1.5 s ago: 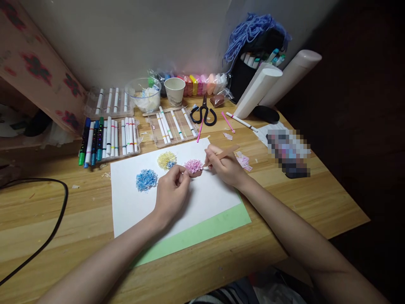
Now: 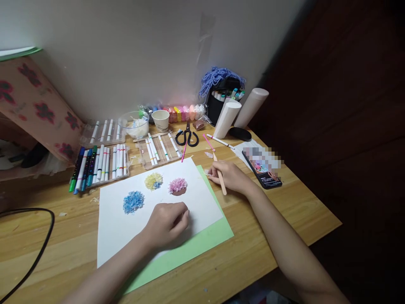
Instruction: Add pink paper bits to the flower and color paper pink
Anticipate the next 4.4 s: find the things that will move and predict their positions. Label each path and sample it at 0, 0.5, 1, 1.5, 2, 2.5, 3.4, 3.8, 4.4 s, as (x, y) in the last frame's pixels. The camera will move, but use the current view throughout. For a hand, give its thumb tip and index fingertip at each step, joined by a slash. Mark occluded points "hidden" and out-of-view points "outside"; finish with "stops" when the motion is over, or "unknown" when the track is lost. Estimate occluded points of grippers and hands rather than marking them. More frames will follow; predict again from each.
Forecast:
pointed wooden craft stick: (219, 173) (229, 168) (219, 172) (214, 178) (207, 189) (208, 192) (211, 181) stops
small pink paper bit: hidden hidden (209, 175) (199, 186) (192, 192) (189, 190) stops
left hand: (184, 213)/(182, 224) (185, 212)/(180, 223) (185, 212)/(180, 222) (182, 197)/(183, 197) (187, 194)/(187, 194) (187, 192)/(184, 196) (185, 190)/(184, 193) (182, 187)/(180, 194) (174, 185)/(173, 197)
right hand: (211, 176)/(214, 177) (212, 167)/(223, 166) (212, 174)/(217, 173) (199, 183)/(209, 178) (196, 190)/(201, 187) (198, 195)/(203, 189) (197, 179)/(196, 186) (195, 179)/(195, 186) (193, 177)/(193, 185)

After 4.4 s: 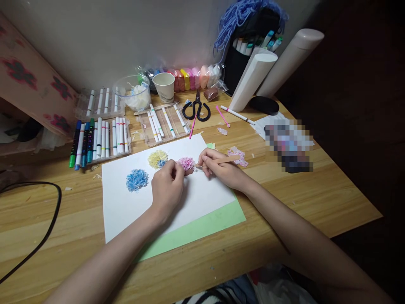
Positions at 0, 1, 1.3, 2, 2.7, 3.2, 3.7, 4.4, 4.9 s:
pointed wooden craft stick: (220, 161) (221, 159) (222, 160) (245, 148) (246, 148) (233, 132) (237, 139) (248, 138) (249, 142)
small pink paper bit: (194, 168) (193, 168) (192, 169) (191, 163) (140, 100) hidden hidden hidden hidden
left hand: (179, 165)/(178, 178) (178, 166)/(179, 178) (181, 166)/(182, 177) (189, 167)/(188, 164) (144, 105)/(146, 107) (131, 83)/(137, 87) (199, 147)/(199, 153) (224, 136)/(224, 139) (223, 135)/(222, 141)
right hand: (202, 156)/(200, 165) (204, 156)/(203, 165) (205, 156)/(204, 165) (224, 135)/(220, 147) (222, 136)/(217, 150) (229, 130)/(222, 132) (225, 137)/(228, 139) (229, 141)/(234, 139) (231, 142)/(237, 139)

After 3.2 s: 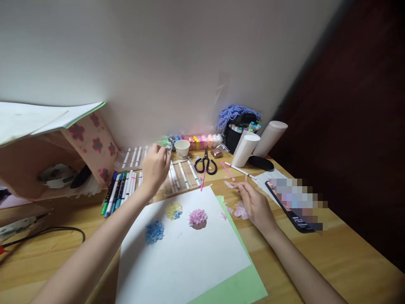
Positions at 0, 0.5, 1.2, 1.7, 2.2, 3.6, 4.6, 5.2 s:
pointed wooden craft stick: (240, 189) (245, 194) (254, 196) (255, 201) (241, 209) (235, 215) (228, 209) (230, 208)
small pink paper bit: hidden hidden (237, 197) (236, 197) (212, 221) stops
left hand: (168, 153)/(169, 153) (215, 202)/(214, 207) (234, 193)/(234, 194) (232, 192)/(232, 196) (209, 217)/(208, 221) (207, 218)/(204, 223) (225, 270)/(218, 280) (225, 271)/(218, 280)
right hand: (237, 188)/(232, 188) (234, 192)/(237, 193) (238, 198)/(242, 195) (240, 199)/(245, 196) (227, 202)/(230, 208) (219, 211)/(219, 224) (215, 203)/(215, 218) (218, 200)/(218, 216)

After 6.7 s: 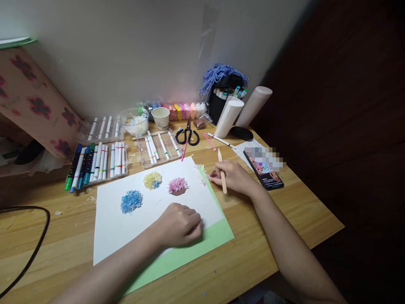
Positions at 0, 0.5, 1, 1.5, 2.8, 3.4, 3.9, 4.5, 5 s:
pointed wooden craft stick: (222, 171) (217, 174) (209, 183) (209, 197) (201, 202) (207, 192) (201, 193) (185, 183) (200, 172)
small pink paper bit: hidden (198, 181) (193, 196) (193, 201) (186, 204) (175, 194) (175, 193) (167, 192) hidden
left hand: (198, 221)/(192, 229) (190, 201)/(192, 205) (185, 197)/(188, 195) (191, 200)/(189, 196) (183, 204)/(184, 205) (172, 194)/(171, 197) (172, 193)/(170, 198) (161, 187)/(164, 197) (159, 188)/(162, 199)
right hand: (212, 178)/(220, 179) (200, 183)/(213, 179) (196, 195)/(207, 189) (198, 200)/(203, 198) (189, 207)/(197, 201) (193, 186)/(190, 201) (187, 188)/(183, 200) (173, 178)/(180, 196) (191, 162)/(190, 178)

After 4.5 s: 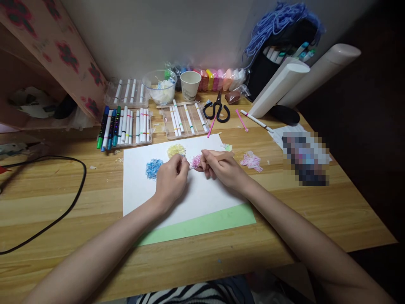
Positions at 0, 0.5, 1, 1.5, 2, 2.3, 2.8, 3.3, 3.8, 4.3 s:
pointed wooden craft stick: (215, 158) (237, 148) (241, 150) (247, 151) (246, 157) (230, 113) (155, 81) (249, 129) (268, 152) (271, 147)
left hand: (185, 159)/(187, 169) (184, 159)/(185, 171) (190, 161)/(190, 174) (193, 165)/(192, 175) (202, 169)/(202, 172) (198, 168)/(202, 172) (193, 170)/(200, 173) (198, 169)/(203, 173) (201, 173)/(206, 176) (202, 175)/(205, 181)
right hand: (203, 151)/(206, 170) (229, 134)/(221, 153) (229, 150)/(230, 150) (225, 151)/(232, 151) (221, 160)/(230, 159) (208, 114)/(218, 114) (156, 80)/(150, 81) (235, 126)/(229, 135) (256, 160)/(263, 158) (254, 152)/(262, 152)

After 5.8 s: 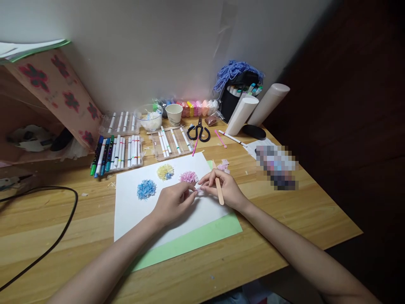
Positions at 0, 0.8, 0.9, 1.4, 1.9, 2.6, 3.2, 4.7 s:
pointed wooden craft stick: (219, 187) (223, 184) (222, 184) (219, 184) (219, 183) (207, 166) (237, 162) (233, 166)
small pink paper bit: (198, 189) (196, 183) (195, 183) (195, 181) (194, 181) (191, 181) hidden hidden
left hand: (195, 193)/(196, 193) (190, 183)/(190, 186) (191, 184)/(190, 187) (192, 182)/(190, 185) (192, 183)/(191, 186) (187, 179)/(186, 182) (188, 181)/(187, 184) (192, 184)/(192, 185)
right hand: (201, 189)/(211, 186) (216, 175)/(203, 189) (213, 176)/(204, 189) (209, 176)/(203, 187) (209, 175)/(202, 186) (196, 159)/(198, 178) (221, 165)/(230, 166) (215, 172)/(228, 168)

